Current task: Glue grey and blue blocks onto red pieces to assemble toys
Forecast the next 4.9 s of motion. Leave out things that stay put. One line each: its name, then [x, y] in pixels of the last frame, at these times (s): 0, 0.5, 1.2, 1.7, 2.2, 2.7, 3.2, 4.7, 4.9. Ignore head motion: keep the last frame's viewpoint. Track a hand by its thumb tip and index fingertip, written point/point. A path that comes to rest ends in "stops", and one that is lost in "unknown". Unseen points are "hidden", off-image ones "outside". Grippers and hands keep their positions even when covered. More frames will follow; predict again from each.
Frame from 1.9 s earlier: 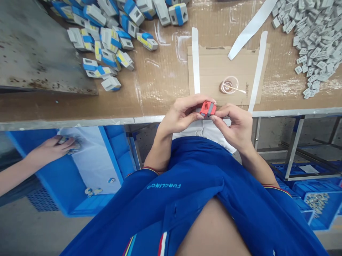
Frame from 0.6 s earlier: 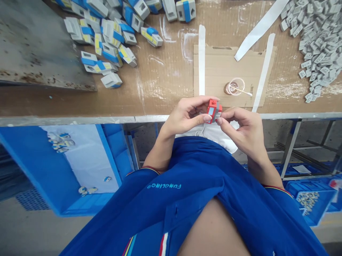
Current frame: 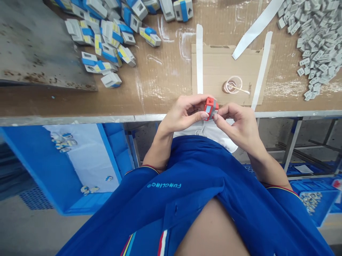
red toy body piece: [211, 109] [212, 110] [204, 113] [204, 113] [206, 114] [207, 118] [208, 109] [212, 104] [212, 104]
cotton glue swab: [239, 89] [239, 89] [239, 89] [239, 89] [239, 89] [239, 89] [239, 89] [249, 81] [251, 81]
left hand: [212, 119]/[217, 108] [210, 117]/[218, 95] [201, 122]/[201, 103] [201, 124]/[200, 104] [206, 128]/[209, 109] [210, 130]/[216, 111] [210, 123]/[213, 98] [213, 115]/[218, 97] [213, 115]/[218, 96]
right hand: [208, 117]/[216, 122] [212, 116]/[215, 121] [199, 123]/[205, 102] [201, 129]/[207, 110] [205, 119]/[216, 115] [208, 114]/[219, 117] [273, 95]/[263, 96] [261, 76]/[256, 80] [269, 75]/[260, 82]

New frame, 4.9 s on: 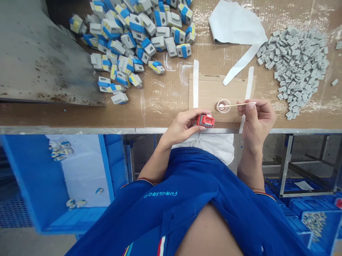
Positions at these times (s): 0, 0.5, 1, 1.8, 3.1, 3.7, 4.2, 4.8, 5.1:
red toy body piece: [206, 121] [206, 121] [206, 121] [206, 121] [206, 122] [206, 122] [206, 124] [203, 124] [198, 125]
cotton glue swab: [237, 105] [223, 117] [220, 118] [219, 117] [222, 126] [218, 125] [235, 106] stops
left hand: [206, 131]/[211, 114] [207, 132]/[211, 114] [207, 132]/[211, 114] [206, 131]/[211, 114] [206, 132]/[212, 115] [206, 132]/[212, 116] [205, 132]/[212, 116] [203, 135]/[208, 117] [199, 136]/[203, 118]
right hand: [250, 102]/[245, 105] [228, 118]/[227, 115] [225, 118]/[224, 115] [222, 120]/[221, 117] [226, 129]/[223, 129] [219, 128]/[216, 128] [242, 108]/[240, 107] [237, 107]/[247, 97] [237, 104]/[236, 107]

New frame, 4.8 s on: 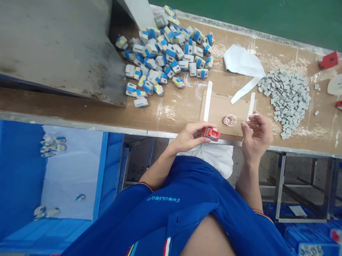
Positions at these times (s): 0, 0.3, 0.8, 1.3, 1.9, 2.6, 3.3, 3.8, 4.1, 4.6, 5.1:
red toy body piece: [211, 134] [207, 134] [208, 134] [201, 136] [167, 131] [183, 124] [201, 138] [206, 141] [212, 136] [250, 128] hidden
grey, blue and yellow block: [178, 82] [178, 82] [178, 82] [178, 82] [182, 82] [196, 123] [213, 140] [218, 143] [226, 136] [268, 110] hidden
left hand: [211, 143]/[216, 128] [207, 143]/[212, 128] [208, 142]/[213, 128] [200, 146]/[206, 130] [166, 139]/[173, 121] [188, 136]/[190, 113] [208, 152]/[206, 130] [214, 149]/[215, 127] [221, 138]/[220, 123] [270, 142]/[237, 117] unknown
right hand: [241, 122]/[250, 115] [242, 120]/[240, 122] [240, 119]/[235, 117] [260, 123]/[259, 124] [180, 86]/[178, 80] [190, 131]/[195, 119] [207, 147]/[211, 142] [223, 150]/[218, 137] [230, 144]/[230, 137] [239, 128]/[289, 97] unknown

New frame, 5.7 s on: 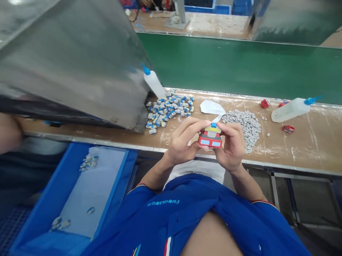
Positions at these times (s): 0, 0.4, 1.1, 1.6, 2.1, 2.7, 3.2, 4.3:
red toy body piece: [210, 140] [192, 135] [184, 140] [184, 138] [184, 137] [184, 144] [176, 138] [161, 133]
grey, blue and yellow block: [213, 129] [193, 124] [187, 130] [192, 131] [191, 130] [192, 138] [183, 132] hidden
left hand: [212, 150]/[214, 123] [194, 145]/[192, 118] [180, 147]/[187, 123] [177, 139]/[198, 128] [181, 134]/[201, 129] [178, 138]/[192, 126] [169, 133]/[183, 119] [153, 127]/[170, 123]
right hand: [209, 142]/[218, 122] [193, 139]/[196, 117] [183, 148]/[190, 124] [171, 144]/[183, 115] [172, 141]/[177, 119] [169, 155]/[176, 127] [162, 146]/[168, 123] [148, 138]/[154, 119]

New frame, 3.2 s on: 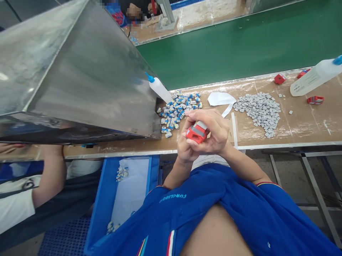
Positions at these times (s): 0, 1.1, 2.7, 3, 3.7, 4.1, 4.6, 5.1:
red toy body piece: [196, 133] [179, 132] [208, 192] [216, 173] [230, 149] [233, 147] stops
grey, blue and yellow block: [201, 125] hidden [214, 182] [224, 165] [236, 139] [241, 138] stops
left hand: [188, 129]/[196, 114] [170, 129]/[184, 121] [195, 188]/[217, 161] [204, 169]/[226, 151] [217, 143]/[236, 132] [221, 144]/[237, 133] [221, 143]/[238, 133] [223, 144]/[239, 131]
right hand: [185, 143]/[186, 119] [170, 139]/[170, 120] [202, 213]/[210, 179] [214, 189]/[219, 159] unknown

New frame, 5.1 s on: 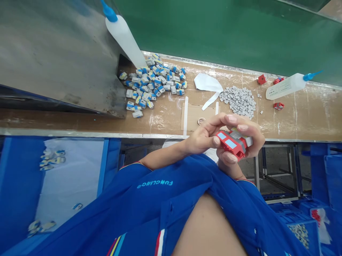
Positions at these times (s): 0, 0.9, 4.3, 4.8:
red toy body piece: [231, 144] [219, 142] [213, 42] [213, 42]
grey, blue and yellow block: [242, 137] [234, 134] hidden hidden
right hand: [230, 163]/[242, 130] [205, 144]/[215, 120] [227, 118]/[232, 116] [228, 118]/[230, 125]

